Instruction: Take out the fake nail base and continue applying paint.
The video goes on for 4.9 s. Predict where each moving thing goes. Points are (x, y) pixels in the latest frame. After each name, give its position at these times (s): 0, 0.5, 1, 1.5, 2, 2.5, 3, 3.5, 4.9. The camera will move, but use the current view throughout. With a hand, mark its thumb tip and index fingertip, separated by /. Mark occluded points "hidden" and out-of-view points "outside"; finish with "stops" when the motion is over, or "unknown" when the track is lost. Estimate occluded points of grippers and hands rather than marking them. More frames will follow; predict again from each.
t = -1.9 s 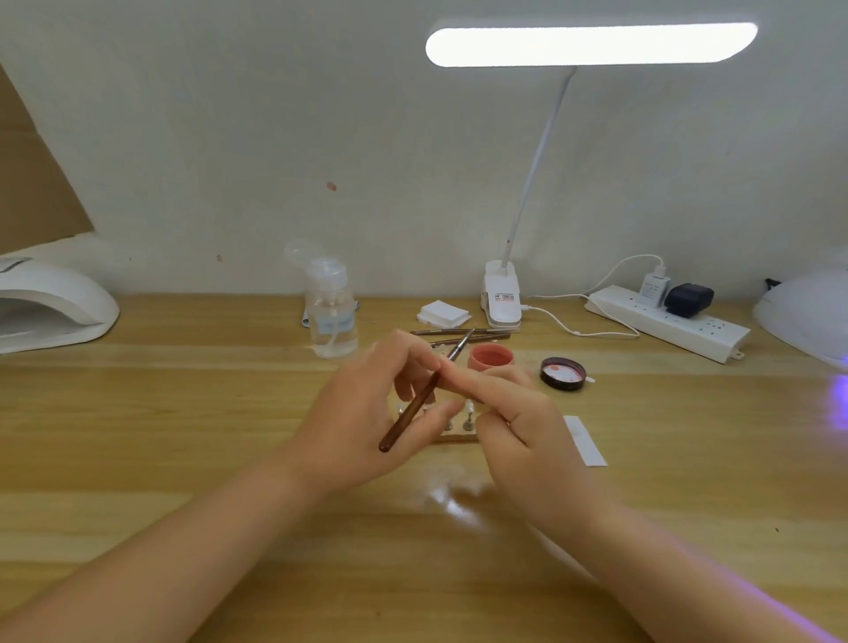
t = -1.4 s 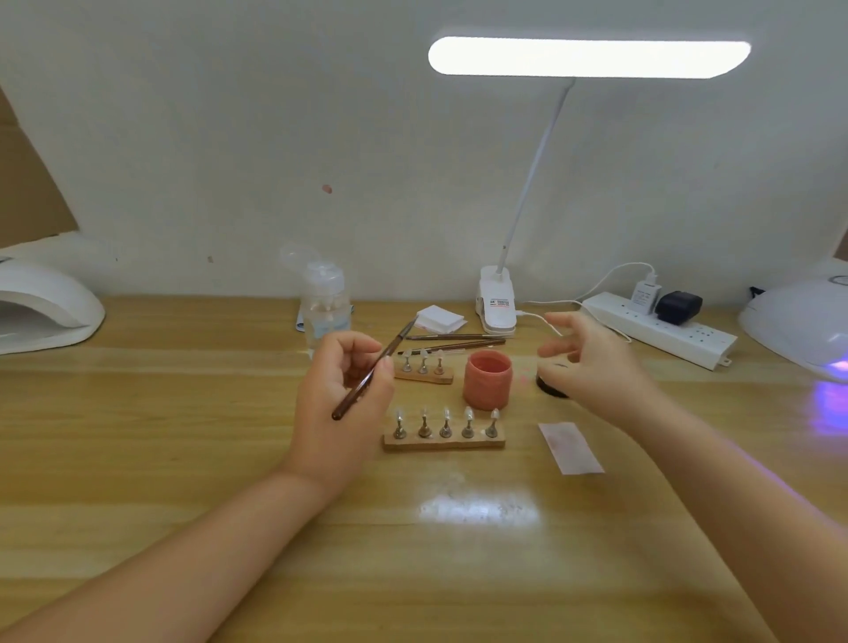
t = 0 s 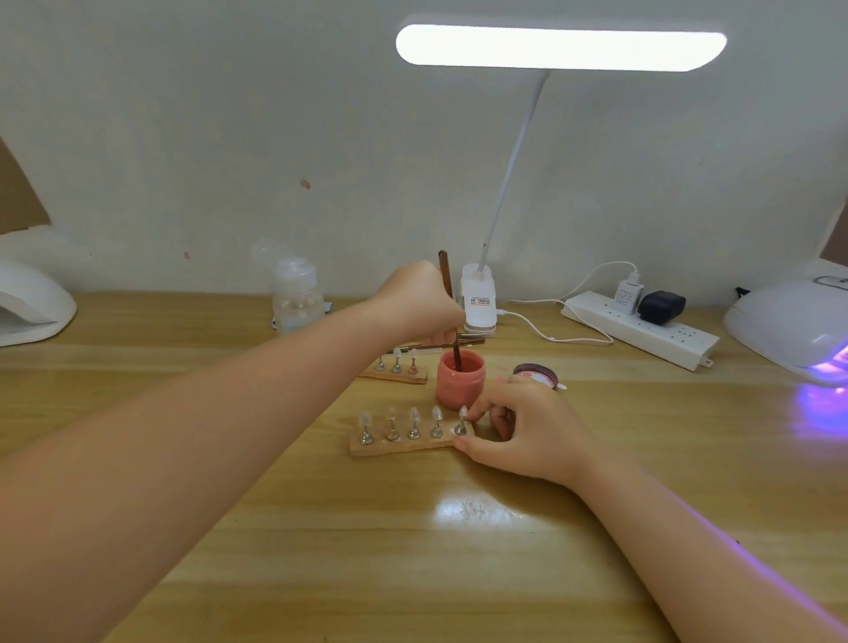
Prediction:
brown nail brush: (450, 312) (399, 298) (380, 319) (319, 350) (317, 366) (376, 440) (384, 453) (381, 459) (374, 465)
metal stand with fake nail: (461, 423) (461, 423) (461, 423) (462, 421) (476, 407) (465, 395) stops
left hand: (449, 313)/(448, 324) (401, 303)/(406, 309) (384, 316)/(387, 323) (337, 339)/(339, 345) (333, 360)/(350, 347) (408, 430)/(419, 400) (413, 434)/(430, 416) (409, 442)/(429, 427) (409, 444)/(428, 435)
right hand: (454, 436)/(469, 423) (452, 440)/(469, 429) (455, 441)/(464, 428) (446, 430)/(460, 435) (472, 408)/(487, 429) (458, 407)/(457, 394) (456, 408)/(455, 397) (459, 410)/(456, 397) (463, 409)/(456, 399)

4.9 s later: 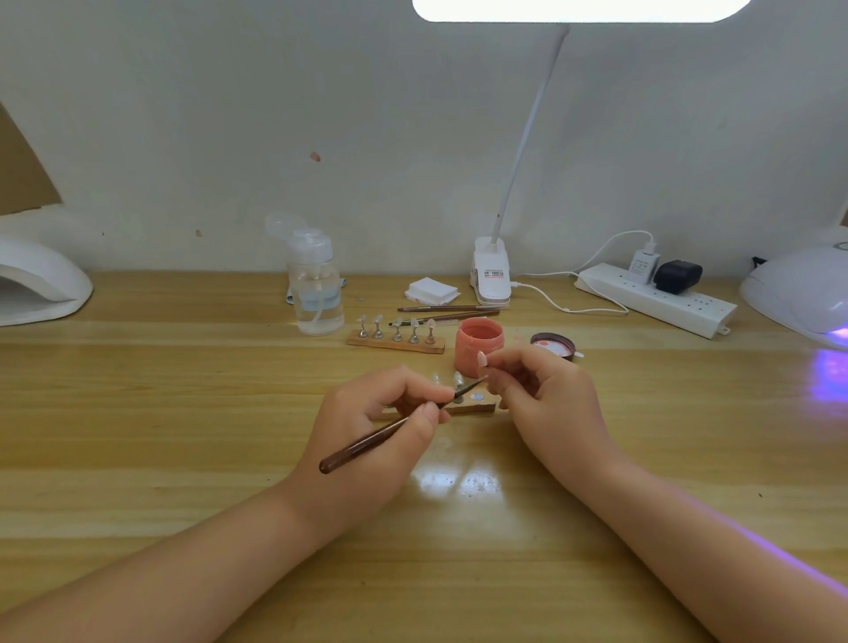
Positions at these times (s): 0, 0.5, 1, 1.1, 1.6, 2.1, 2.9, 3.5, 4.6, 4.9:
brown nail brush: (403, 423) (425, 259) (475, 283) (469, 280) (400, 276) (392, 294) (410, 403) (414, 411) (411, 411) (411, 403)
left hand: (437, 402)/(455, 395) (445, 265)/(453, 284) (472, 292)/(468, 298) (469, 288)/(466, 299) (403, 280)/(410, 287) (407, 293)/(409, 301) (442, 389)/(454, 365) (444, 399)/(457, 384) (442, 399)/(455, 384) (441, 393)/(455, 375)

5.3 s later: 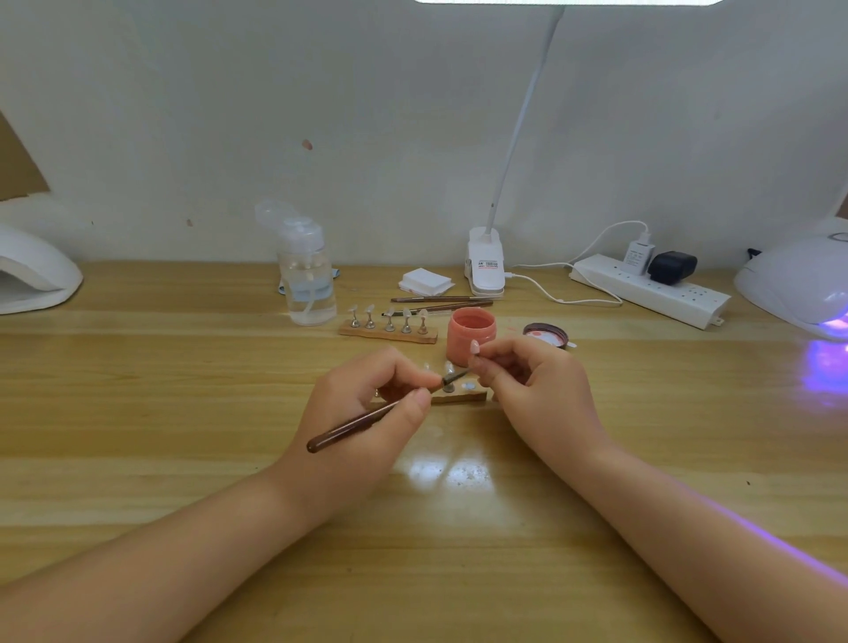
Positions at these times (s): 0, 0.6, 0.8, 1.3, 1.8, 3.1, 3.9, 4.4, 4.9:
brown nail brush: (391, 408) (287, 326) (245, 300) (271, 338) (287, 339) (271, 336) (365, 311) (372, 331) (411, 270)
metal stand with fake nail: (474, 351) (447, 291) (395, 243) (374, 268) (379, 273) (382, 278) (468, 294) (470, 303) (506, 308)
left hand: (432, 391)/(442, 386) (326, 302)/(340, 289) (282, 271)/(298, 248) (307, 308)/(320, 291) (318, 316)/(336, 295) (307, 315)/(329, 302) (399, 285)/(415, 278) (412, 312)/(426, 297) (425, 278)/(430, 293)
right hand: (471, 360)/(468, 354) (450, 300)/(443, 296) (394, 247)/(389, 248) (369, 273)/(365, 269) (377, 281)/(370, 275) (378, 284)/(373, 277) (462, 306)/(462, 299) (465, 315)/(466, 306) (499, 319)/(500, 312)

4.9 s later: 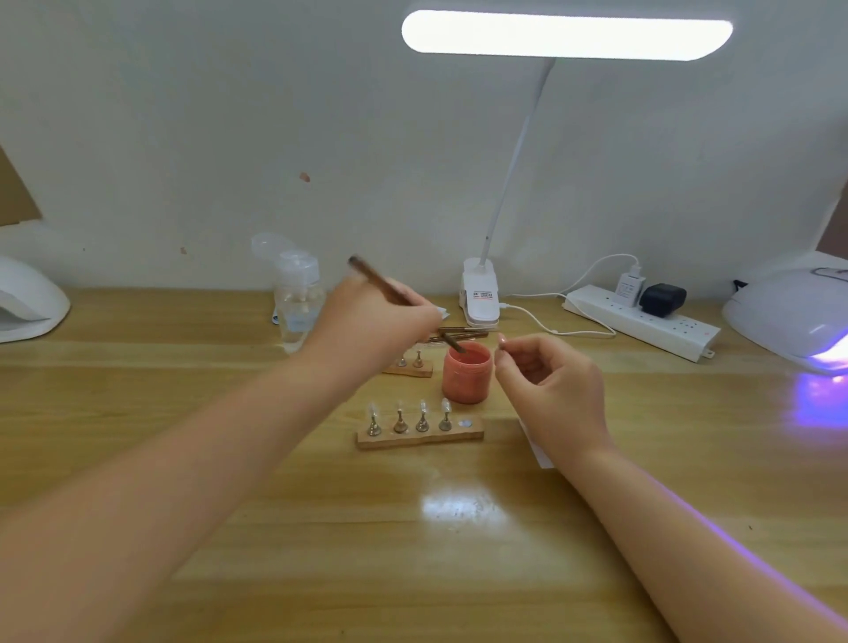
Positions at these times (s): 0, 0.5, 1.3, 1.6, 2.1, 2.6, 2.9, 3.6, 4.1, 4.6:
brown nail brush: (408, 306) (456, 312) (389, 320) (352, 308) (363, 370) (411, 434) (412, 440) (404, 448) (402, 431) (393, 436)
metal stand with fake nail: (502, 345) (498, 349) (498, 349) (497, 347) (487, 320) (474, 376) (474, 376) (477, 376) stops
left hand: (422, 315)/(427, 329) (460, 329)/(460, 335) (400, 323)/(408, 326) (371, 302)/(382, 298) (387, 351)/(407, 344) (434, 417)/(459, 384) (432, 423)/(457, 391) (424, 425)/(457, 405) (419, 408)/(449, 387) (412, 409)/(448, 397)
right hand: (496, 355)/(497, 349) (493, 361)/(491, 354) (492, 360)/(491, 354) (495, 357)/(493, 349) (483, 331)/(481, 324) (471, 388)/(471, 378) (472, 389)/(472, 378) (476, 388)/(475, 378) (474, 387)/(471, 377) (479, 383)/(477, 376)

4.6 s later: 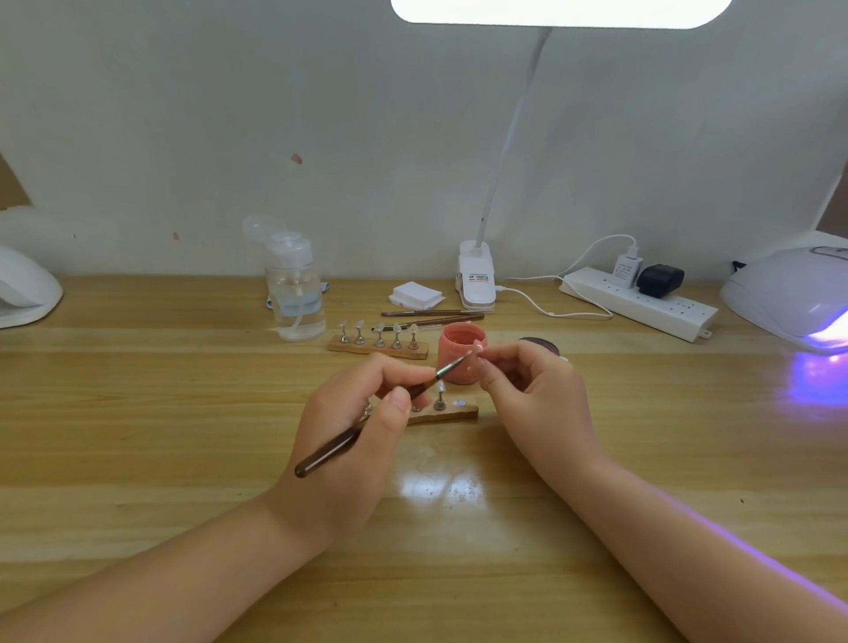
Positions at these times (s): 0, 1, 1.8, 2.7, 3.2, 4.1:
brown nail brush: (384, 412) (353, 379) (375, 386) (382, 396) (395, 408) (403, 415)
wooden nail stand base: (424, 414) (437, 416) (446, 411) (442, 408) (449, 406) (449, 406)
metal stand with fake nail: (439, 398) (439, 398) (475, 386) (465, 389) (478, 369) (480, 365)
left hand: (403, 385)/(440, 374) (370, 358)/(397, 342) (397, 368)/(421, 350) (407, 381)/(423, 359) (417, 392)/(442, 365) (425, 397)/(455, 375)
right hand: (473, 363)/(471, 356) (455, 390)/(472, 398) (474, 378)/(477, 384) (465, 398)/(466, 403) (475, 381)/(476, 379) (476, 373)/(476, 372)

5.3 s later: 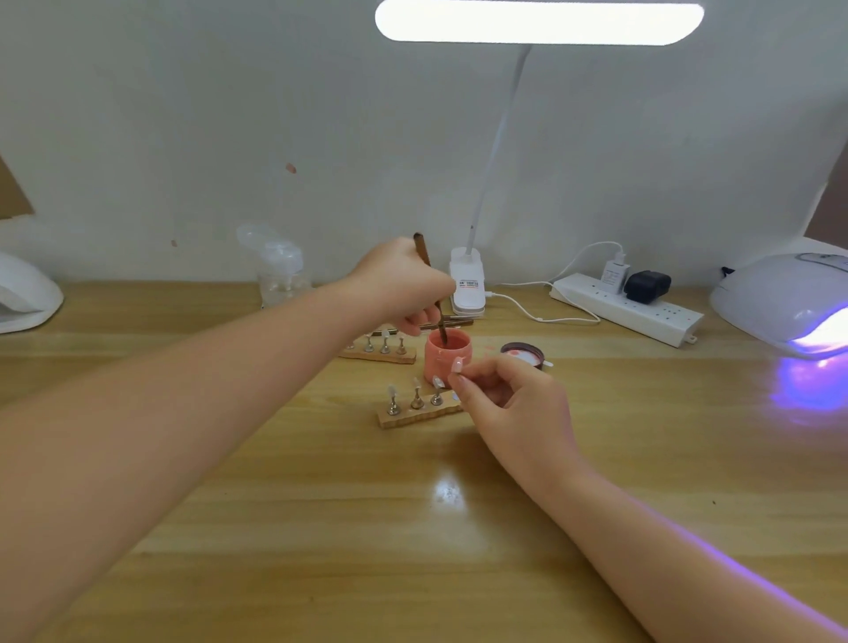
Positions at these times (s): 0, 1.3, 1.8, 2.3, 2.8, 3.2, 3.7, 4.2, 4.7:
brown nail brush: (432, 289) (351, 297) (369, 412) (364, 409) (368, 415) (361, 418) (359, 411) (374, 424) (372, 416)
left hand: (432, 286)/(435, 296) (361, 290)/(376, 296) (395, 399)/(414, 378) (390, 391)/(409, 381) (392, 394)/(412, 389) (382, 392)/(408, 392) (381, 387)/(405, 383) (394, 405)/(417, 395) (393, 394)/(414, 385)

